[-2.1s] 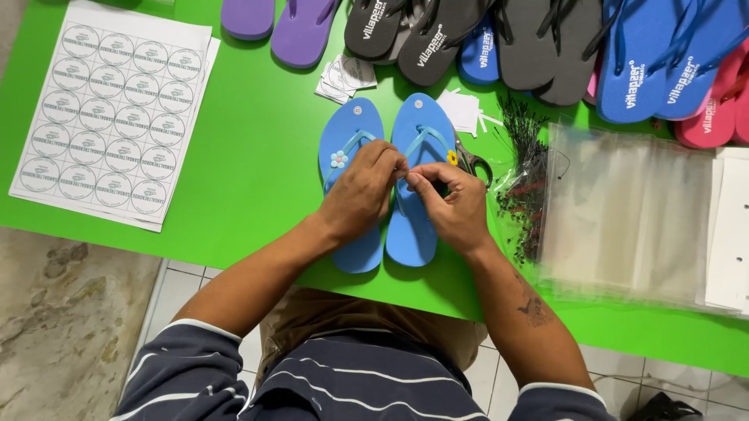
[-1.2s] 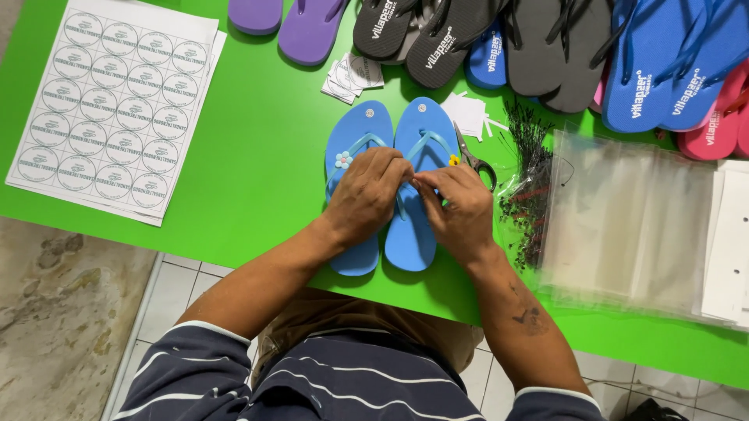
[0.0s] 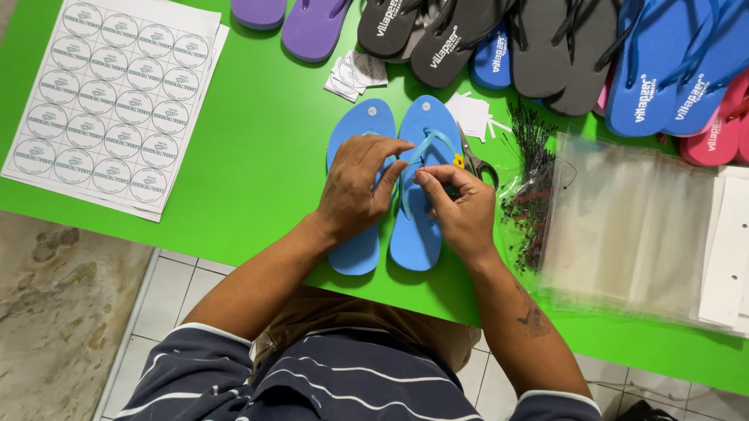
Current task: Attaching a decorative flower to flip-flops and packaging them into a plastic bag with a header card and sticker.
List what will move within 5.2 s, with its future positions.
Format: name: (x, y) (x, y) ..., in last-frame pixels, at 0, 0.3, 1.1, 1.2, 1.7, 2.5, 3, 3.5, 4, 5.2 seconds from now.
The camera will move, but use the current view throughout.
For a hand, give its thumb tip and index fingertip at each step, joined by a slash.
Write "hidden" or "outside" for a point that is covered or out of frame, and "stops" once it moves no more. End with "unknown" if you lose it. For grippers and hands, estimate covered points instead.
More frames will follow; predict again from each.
light blue flip-flop with white flower: (357, 182) (357, 182) (357, 182) (357, 182) (357, 182) (360, 198) (359, 197) (353, 205) (339, 211) (380, 60)
light blue flip-flop with yellow flower: (421, 182) (421, 182) (421, 182) (421, 182) (421, 182) (420, 194) (419, 192) (412, 199) (406, 209) (447, 67)
thin black tag fastener string: (417, 170) (416, 170) (415, 169) (416, 169) (403, 94) stops
left hand: (403, 160)/(411, 147) (411, 166)/(408, 162) (406, 162)/(406, 161) (407, 161)/(406, 161) (372, 127)/(351, 112) (375, 120)/(365, 112) (385, 126)/(370, 101) (367, 127)/(359, 113) (388, 142)/(387, 133) (426, 212)/(431, 188)
right hand: (420, 173)/(418, 173) (421, 170)/(417, 170) (426, 169)/(421, 178) (425, 170)/(421, 179) (446, 161)/(471, 147) (445, 166)/(454, 165) (446, 164)/(456, 165) (436, 169)/(446, 168) (425, 178)/(435, 173) (439, 171)/(453, 147)

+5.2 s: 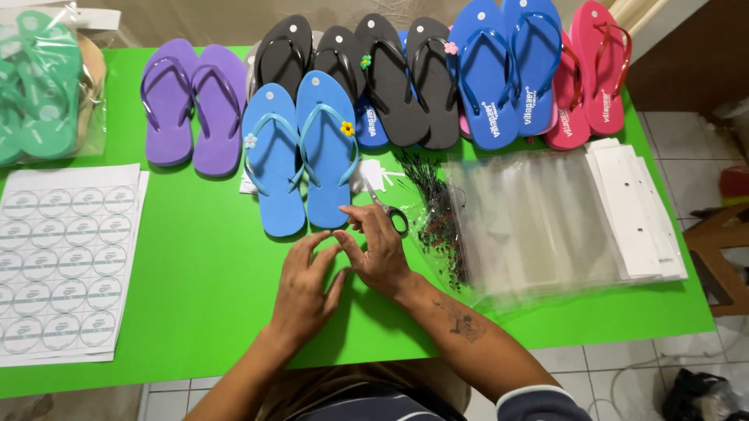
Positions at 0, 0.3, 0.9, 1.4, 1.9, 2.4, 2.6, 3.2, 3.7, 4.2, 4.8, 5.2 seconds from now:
clear plastic bag with white header card: (564, 219) (564, 219) (564, 219) (564, 219) (554, 219) (561, 217) (663, 212) (451, 180) (319, 256) (280, 289) (293, 290) (297, 286)
left hand: (345, 269)/(340, 248) (359, 295)/(351, 273) (358, 299)/(351, 279) (456, 318)/(462, 280) (483, 325)/(483, 268) (482, 327)/(483, 269) (482, 335)/(486, 272) (355, 240)/(344, 201) (181, 295)/(183, 282) (352, 307)/(328, 256) (183, 261)/(133, 242) (283, 319)/(258, 273)
right hand: (336, 233)/(343, 209) (339, 234)/(339, 228) (460, 201)/(466, 198) (550, 233)/(585, 211) (615, 241)/(655, 244) (653, 244)/(672, 247) outside (525, 304)/(601, 310) (417, 271)/(436, 280) (361, 296)/(371, 301) (374, 301)/(386, 305) (375, 293)/(391, 298)

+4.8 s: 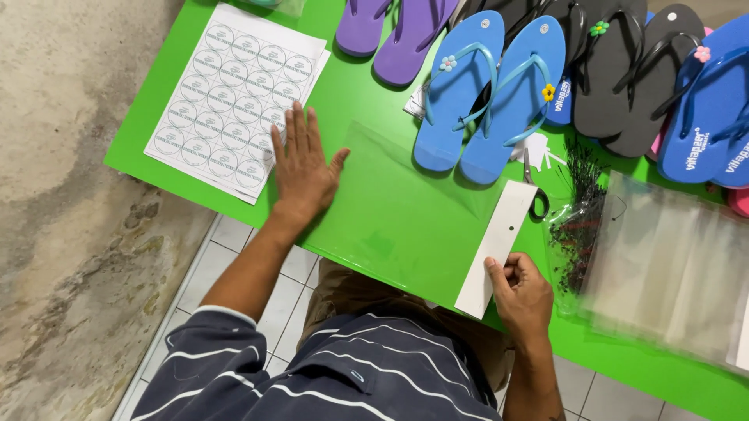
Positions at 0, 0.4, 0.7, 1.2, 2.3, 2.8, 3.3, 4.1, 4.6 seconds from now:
clear plastic bag with white header card: (415, 216) (418, 215) (423, 217) (452, 217) (432, 202) (434, 204) (441, 211) (414, 207) (412, 207)
left hand: (349, 148)/(312, 111) (410, 238)/(400, 188) (351, 174)/(336, 163) (392, 149)/(390, 148) (354, 213)/(359, 212) (320, 200)/(298, 181) (391, 140)/(353, 127) (471, 263)/(477, 206) (360, 154)/(324, 119)
right hand: (490, 261)/(497, 269) (494, 255)/(502, 266) (506, 262)/(508, 270) (518, 264)/(585, 264) (412, 89)/(420, 96) (371, 228)/(389, 192) (492, 239)/(525, 228) (498, 231)/(500, 250) (497, 233)/(498, 251)

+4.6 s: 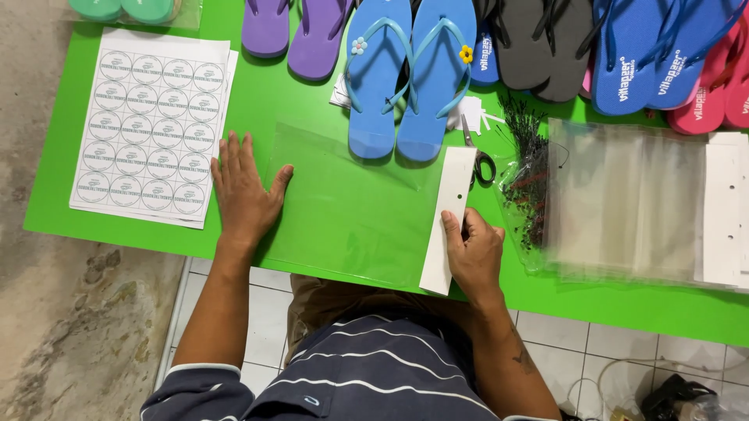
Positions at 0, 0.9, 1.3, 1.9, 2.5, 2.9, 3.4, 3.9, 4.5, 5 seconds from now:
clear plastic bag with white header card: (360, 206) (351, 199) (349, 200) (357, 198) (356, 198) (359, 199) (358, 199) (365, 202) (370, 202) (386, 200)
left hand: (291, 166)/(247, 137) (434, 221)/(423, 193) (431, 205)/(430, 194) (436, 212)/(435, 199) (422, 215)/(425, 190) (420, 211)/(426, 196) (417, 212)/(425, 198) (447, 222)/(437, 184) (407, 195)/(409, 175) (307, 149)/(282, 143)
right hand: (447, 214)/(454, 232) (437, 214)/(425, 201) (431, 215)/(439, 201) (451, 211)/(467, 195) (460, 191)/(459, 177) (436, 210)/(447, 194) (441, 204)/(449, 189) (456, 215)/(478, 193) (451, 239)/(451, 241) (470, 240)/(448, 231)

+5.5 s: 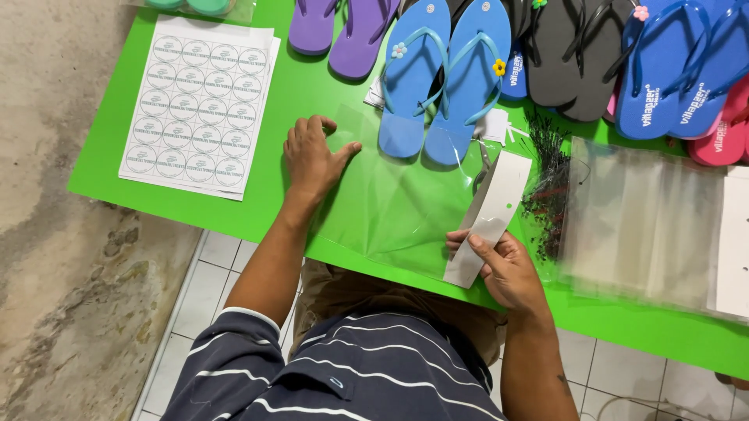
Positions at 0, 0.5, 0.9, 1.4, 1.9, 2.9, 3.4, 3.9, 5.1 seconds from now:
clear plastic bag with white header card: (412, 194) (410, 197) (416, 206) (388, 210) (384, 199) (379, 202) (410, 194) (390, 182) (349, 165)
left hand: (358, 150)/(329, 129) (356, 137)/(341, 132) (360, 118)/(352, 120) (364, 121)/(354, 134) (336, 112)/(324, 123) (310, 122)/(304, 137) (303, 161)/(305, 163) (285, 153)/(280, 162) (386, 104)/(361, 89)
right hand: (473, 238)/(464, 233) (471, 236)/(462, 215) (501, 238)/(477, 205) (411, 252)/(409, 204) (379, 238)/(380, 186) (408, 251)/(426, 185) (500, 202)/(497, 200) (472, 179)/(468, 185) (473, 120)/(500, 110)

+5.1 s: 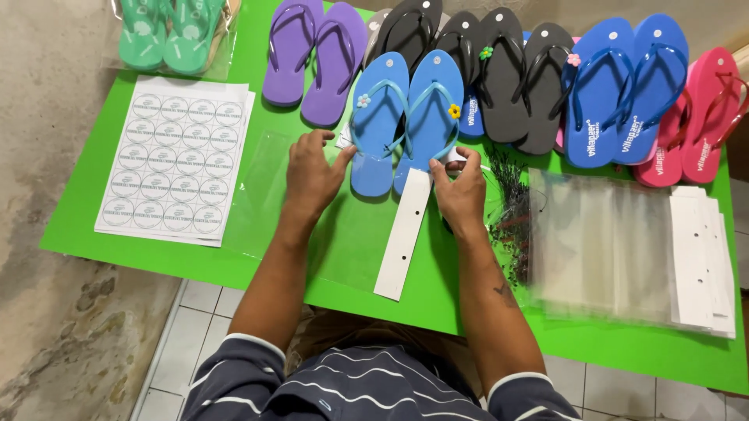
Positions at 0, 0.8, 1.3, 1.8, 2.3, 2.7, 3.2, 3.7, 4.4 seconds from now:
light blue flip-flop with white flower: (377, 122) (443, 118) (445, 141) (450, 125) (455, 124) (451, 124) stops
light blue flip-flop with yellow flower: (429, 122) (493, 158) (500, 138) (506, 130) (511, 136) (510, 132) (514, 131) (508, 133) (508, 132)
left hand: (355, 150)/(332, 138) (397, 129)/(389, 114) (447, 210)/(435, 153) (458, 202)/(442, 189) (460, 196)/(445, 185) (462, 197)/(444, 183) (459, 195)/(444, 190) stops
right hand: (436, 162)/(460, 151) (467, 144)/(477, 147) (506, 152)/(500, 168) (486, 164)/(511, 146) (503, 168)/(514, 152) (494, 167)/(514, 147) stops

